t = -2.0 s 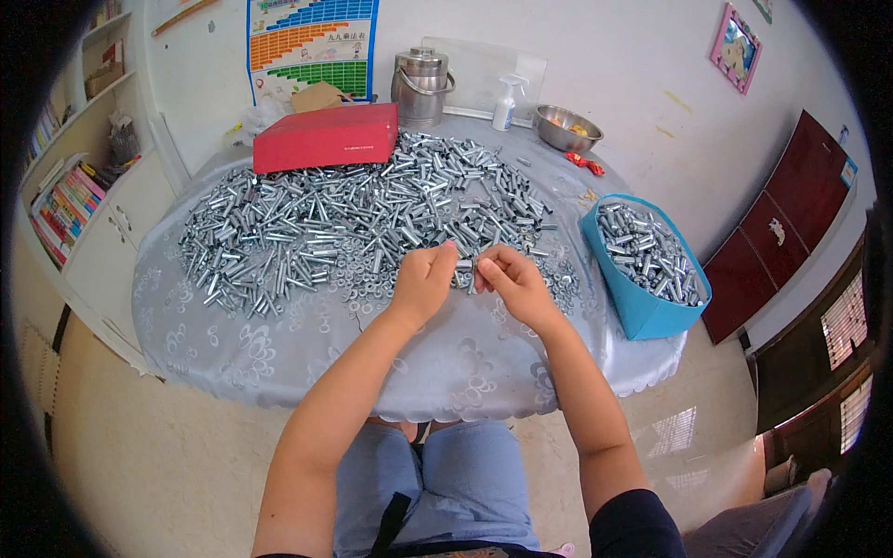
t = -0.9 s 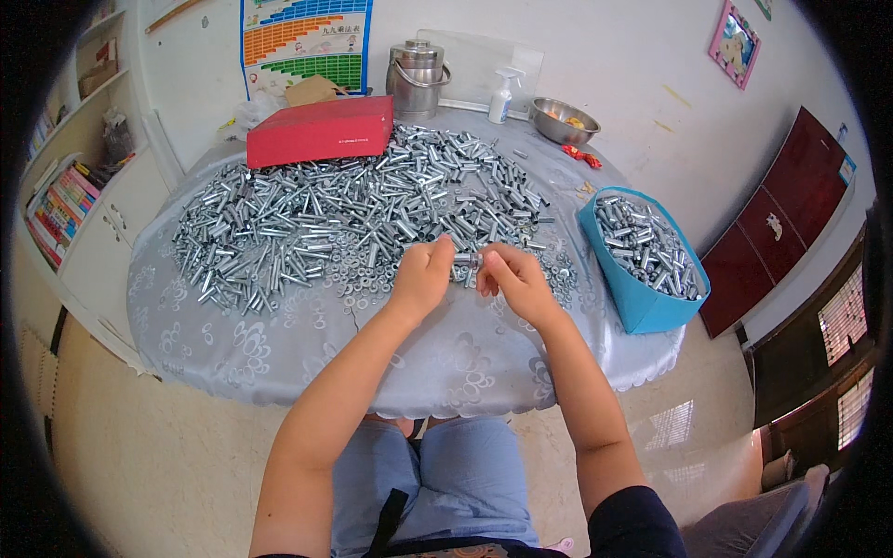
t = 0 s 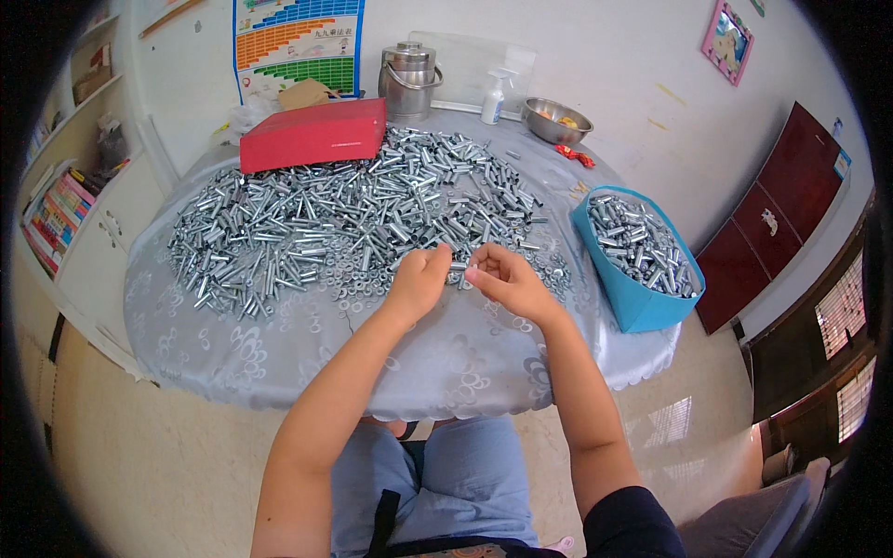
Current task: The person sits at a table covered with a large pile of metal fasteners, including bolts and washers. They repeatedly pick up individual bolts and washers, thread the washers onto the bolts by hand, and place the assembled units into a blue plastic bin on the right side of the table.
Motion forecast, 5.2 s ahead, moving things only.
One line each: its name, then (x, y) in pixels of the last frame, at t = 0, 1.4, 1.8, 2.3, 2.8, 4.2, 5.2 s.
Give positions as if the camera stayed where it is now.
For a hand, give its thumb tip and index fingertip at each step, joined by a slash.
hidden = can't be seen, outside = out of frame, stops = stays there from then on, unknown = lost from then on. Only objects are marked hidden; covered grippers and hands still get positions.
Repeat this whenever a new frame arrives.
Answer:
left hand: (446, 245)/(437, 282) (449, 247)/(439, 284) (450, 250)/(439, 284) (449, 249)/(438, 282) (450, 251)/(440, 284) (449, 247)/(444, 279) (435, 232)/(421, 229)
right hand: (473, 262)/(474, 282) (469, 268)/(472, 288) (465, 276)/(472, 294) (468, 272)/(470, 284) (466, 269)/(473, 286) (470, 263)/(479, 292) (626, 215)/(611, 217)

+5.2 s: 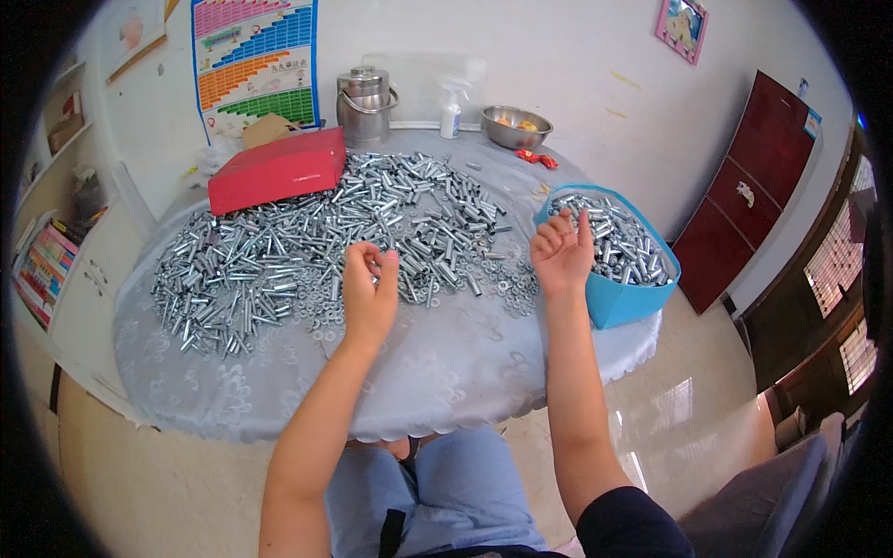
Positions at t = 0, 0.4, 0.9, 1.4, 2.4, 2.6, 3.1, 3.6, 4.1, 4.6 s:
silver expansion bolt: hidden hidden hidden (413, 279) (421, 277) (422, 278) (419, 282) (416, 284) (411, 285) (386, 271)
flat metal washer: hidden hidden hidden (447, 264) (433, 280) stops
left hand: (394, 256)/(381, 255) (414, 289)/(411, 281) (437, 304)/(419, 298) (421, 277)/(412, 276) (421, 272)/(416, 278) (421, 276)/(415, 282) (421, 277)/(416, 285) (421, 281)/(418, 289) (417, 278)/(413, 289) (392, 256)/(396, 273)
right hand: (585, 212)/(569, 217) (471, 262)/(475, 257) (448, 275)/(460, 266) (450, 266)/(451, 265) (438, 285)/(434, 280) stops

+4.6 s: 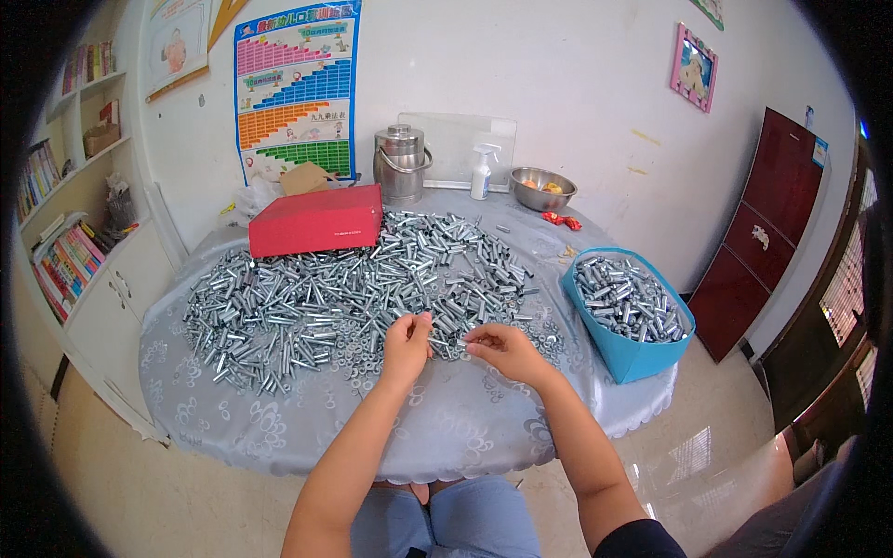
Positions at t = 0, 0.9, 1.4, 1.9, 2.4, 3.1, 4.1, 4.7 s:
silver expansion bolt: (423, 328) (438, 334) (456, 339) (462, 339) (448, 334) stops
left hand: (429, 315)/(432, 330) (438, 322)/(443, 335) (456, 325)/(465, 334) (463, 326)/(464, 343) (452, 323)/(454, 341) stops
right hand: (471, 349)/(468, 342) (466, 350)/(464, 342) (460, 357)/(457, 340) (472, 338)/(469, 334) (529, 322)/(531, 318) (534, 340)/(537, 334) (518, 340)/(512, 330) (511, 341)/(509, 330)

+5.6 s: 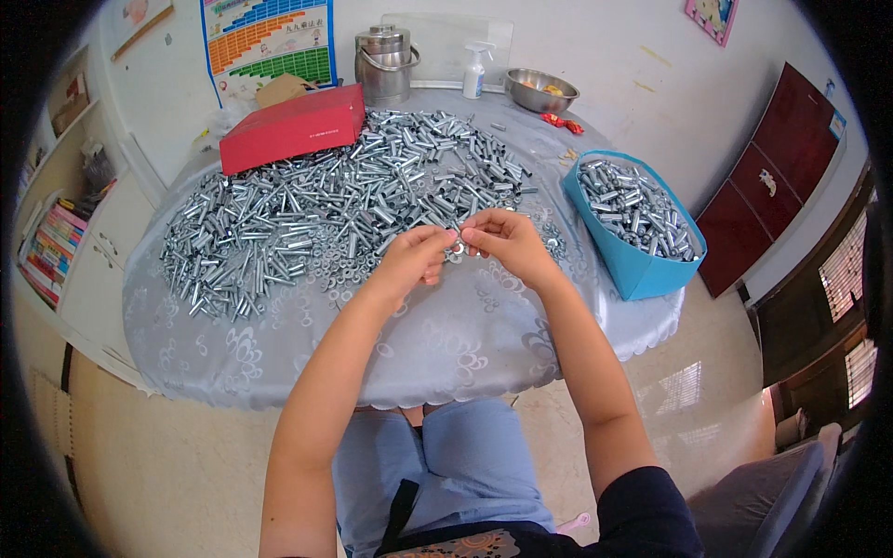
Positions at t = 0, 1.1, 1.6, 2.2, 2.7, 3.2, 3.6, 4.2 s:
small hex nut: hidden hidden hidden hidden (508, 234) (459, 240) (458, 239) hidden
right hand: (467, 235)/(464, 232) (461, 245)/(460, 238) (465, 243)/(463, 233) (522, 246)/(520, 235) (508, 242)/(511, 236) (463, 242)/(460, 236) (464, 244)/(462, 236) (485, 232)/(485, 225)

